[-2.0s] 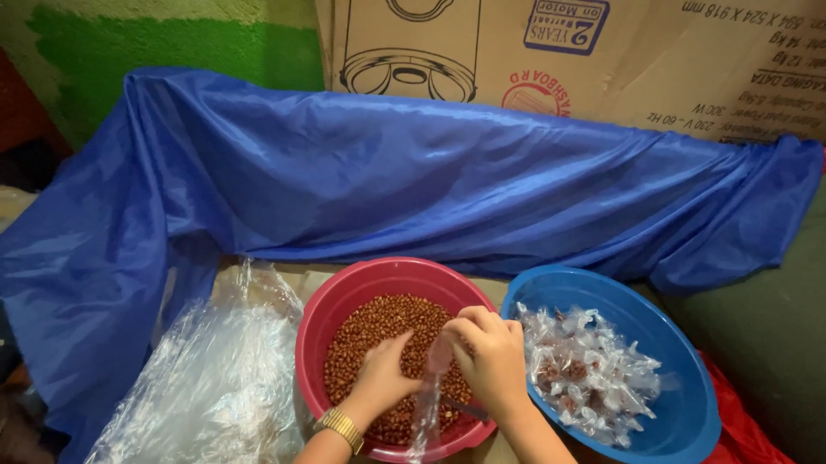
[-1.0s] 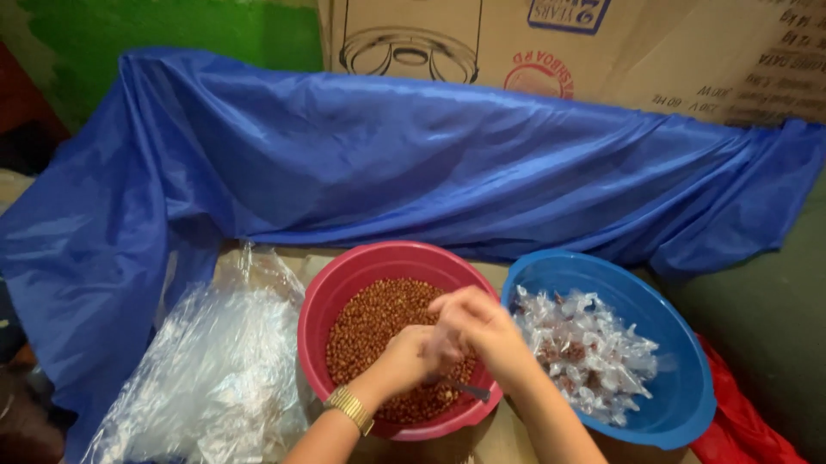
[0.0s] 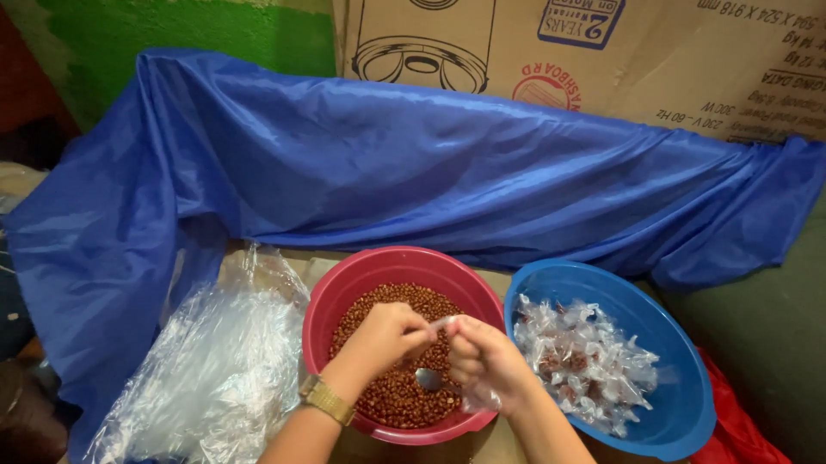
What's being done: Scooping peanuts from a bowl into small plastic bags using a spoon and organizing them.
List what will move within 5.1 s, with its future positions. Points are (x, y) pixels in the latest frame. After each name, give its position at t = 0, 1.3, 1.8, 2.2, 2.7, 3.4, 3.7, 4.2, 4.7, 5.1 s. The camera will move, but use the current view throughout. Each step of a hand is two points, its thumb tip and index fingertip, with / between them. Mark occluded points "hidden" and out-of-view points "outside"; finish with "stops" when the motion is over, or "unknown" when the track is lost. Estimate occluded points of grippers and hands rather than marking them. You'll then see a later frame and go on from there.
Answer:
metal spoon: (436, 380) (436, 380) (436, 380) (436, 380) (436, 380) (468, 389) (471, 391) (466, 396) stops
left hand: (437, 336)/(429, 348) (447, 318)/(457, 321) (455, 326)/(461, 331) (448, 333)/(449, 327) (444, 340)/(433, 340) (241, 376)/(223, 351) (246, 368)/(230, 353) (241, 333)/(219, 350) (239, 327)/(232, 343) (233, 326)/(238, 333)
right hand: (456, 324)/(450, 336) (440, 326)/(446, 334) (458, 326)/(461, 329) (452, 330)/(452, 336) (489, 321)/(480, 322) (475, 386)/(477, 386) (447, 398)/(454, 410) stops

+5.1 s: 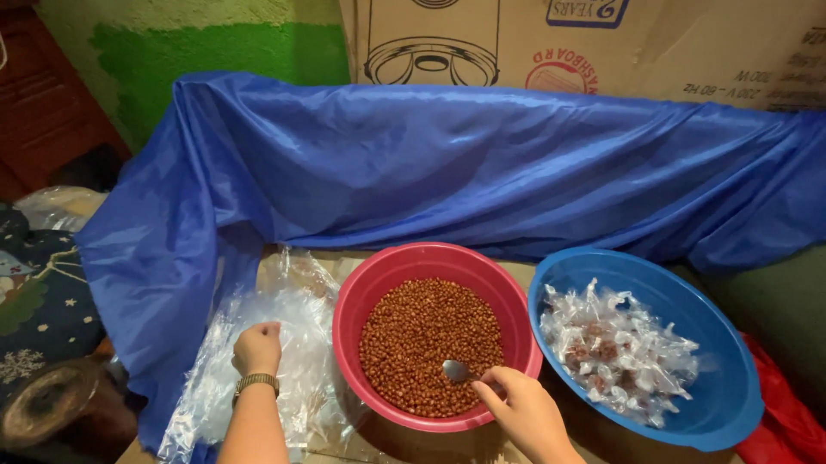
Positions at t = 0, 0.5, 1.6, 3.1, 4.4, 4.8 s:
metal spoon: (470, 376) (470, 376) hidden (458, 345) (470, 315) (469, 320)
small clear plastic bag: hidden (280, 325) (470, 352) (396, 338) (399, 339) (405, 337)
left hand: (273, 323)/(278, 329) (270, 295)/(278, 307) (460, 349)/(465, 329) (405, 310)/(397, 295) (415, 320)/(402, 319) (424, 324)/(407, 323)
right hand: (475, 385)/(478, 397) (473, 385)/(475, 397) (471, 341)/(468, 340) (480, 355)/(461, 353) (509, 321)/(504, 319) (505, 325)/(499, 324)

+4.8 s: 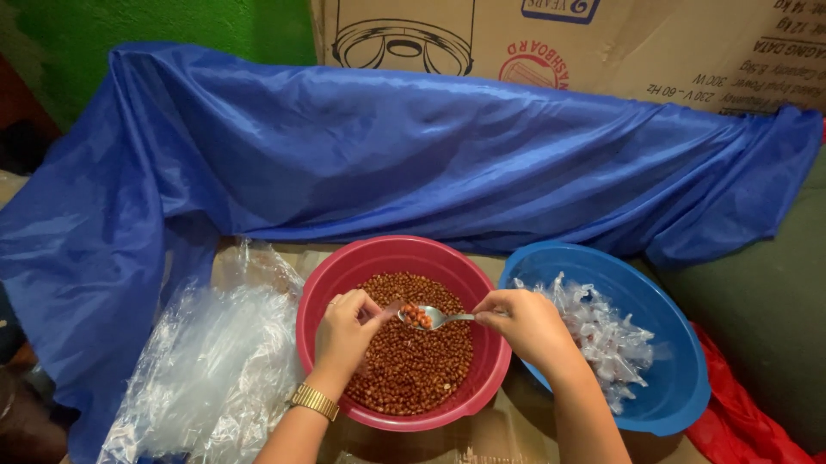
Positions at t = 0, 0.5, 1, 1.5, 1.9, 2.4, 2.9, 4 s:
metal spoon: (447, 317) (456, 319) (460, 315) (465, 319) (432, 378) stops
small clear plastic bag: (374, 333) (390, 346) (408, 362) (406, 357) (407, 353) (413, 356) (438, 339) (432, 307)
left hand: (394, 319)/(377, 318) (405, 327)/(397, 332) (429, 340)/(420, 323) (413, 328)/(407, 308) (416, 326)/(404, 299) (426, 342)/(418, 306) (432, 339)/(413, 289) (420, 323)/(419, 331)
right hand: (477, 319)/(471, 317) (486, 318)/(485, 321) (494, 307)/(492, 320) (505, 315)/(492, 323) (454, 336)/(453, 331) (435, 323)/(431, 319) (436, 306)/(425, 297) (448, 295)/(435, 303)

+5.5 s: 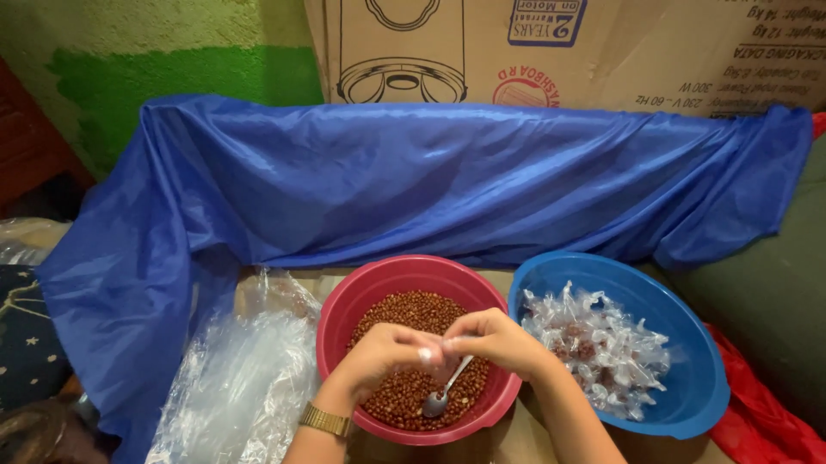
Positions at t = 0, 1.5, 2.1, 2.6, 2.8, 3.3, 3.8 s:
small clear plastic bag: (438, 356) (448, 321) (445, 344) (454, 351) (446, 353) (463, 341) (477, 328)
left hand: (435, 362)/(449, 357) (458, 338)/(465, 339) (457, 363)/(455, 367) (450, 351)/(464, 358) (444, 351)/(446, 359) (474, 359)/(471, 352) (445, 343)/(441, 343)
right hand: (442, 349)/(438, 354) (463, 346)/(462, 348) (461, 362)/(461, 361) (454, 363)/(453, 355) (444, 365)/(447, 358) (463, 349)/(463, 345) (506, 323)/(500, 320)

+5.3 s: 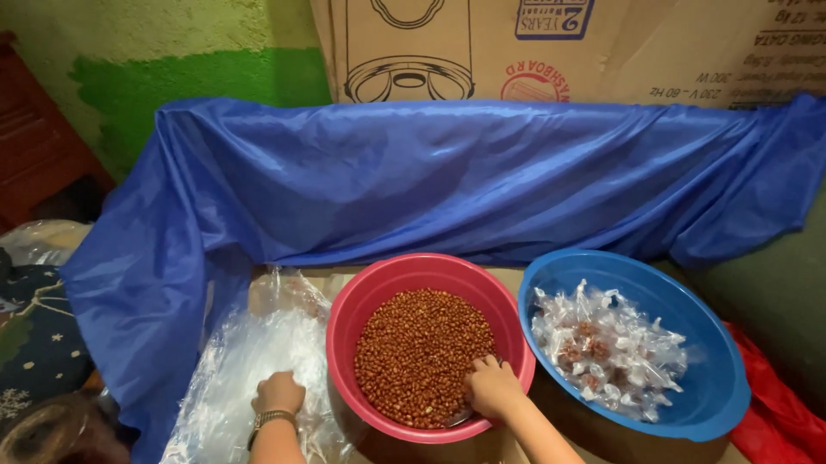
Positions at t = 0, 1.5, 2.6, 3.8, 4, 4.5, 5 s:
metal spoon: (462, 414) (551, 329) (488, 322) (483, 363) (465, 381) (472, 326) (461, 324)
small clear plastic bag: hidden (473, 368) (423, 372) (395, 377) (397, 373) (407, 378) (422, 380)
left hand: (292, 386)/(294, 372) (458, 388)/(472, 326) (427, 324)/(425, 324) (393, 336)/(389, 320) (393, 331)/(391, 325) (415, 335)/(410, 335) (428, 339)/(428, 331)
right hand: (467, 393)/(470, 391) (518, 311)/(552, 332) (464, 335)/(496, 354) (497, 361)/(498, 362) (473, 381)/(474, 389) (497, 328)/(498, 327) (503, 308)/(492, 322)

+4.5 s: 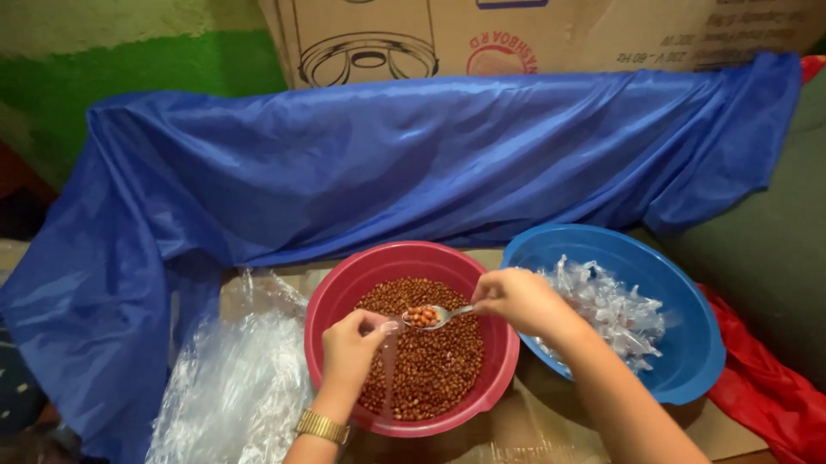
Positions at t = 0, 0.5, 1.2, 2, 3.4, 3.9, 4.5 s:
metal spoon: (449, 313) (438, 313) (437, 280) (465, 360) (449, 365) stops
small clear plastic bag: (388, 370) (404, 370) (418, 362) (416, 358) (433, 332) (406, 332) (396, 337)
left hand: (394, 326)/(389, 326) (407, 328)/(407, 321) (415, 328)/(415, 313) (408, 324)/(398, 296) (416, 329)/(409, 297) (421, 327)/(416, 302) (398, 318)/(399, 321)
right hand: (475, 311)/(476, 310) (480, 290)/(470, 306) (462, 278)/(463, 282) (491, 348)/(485, 352) (412, 301)/(416, 305) (413, 295)/(405, 297) (454, 342)/(458, 329)

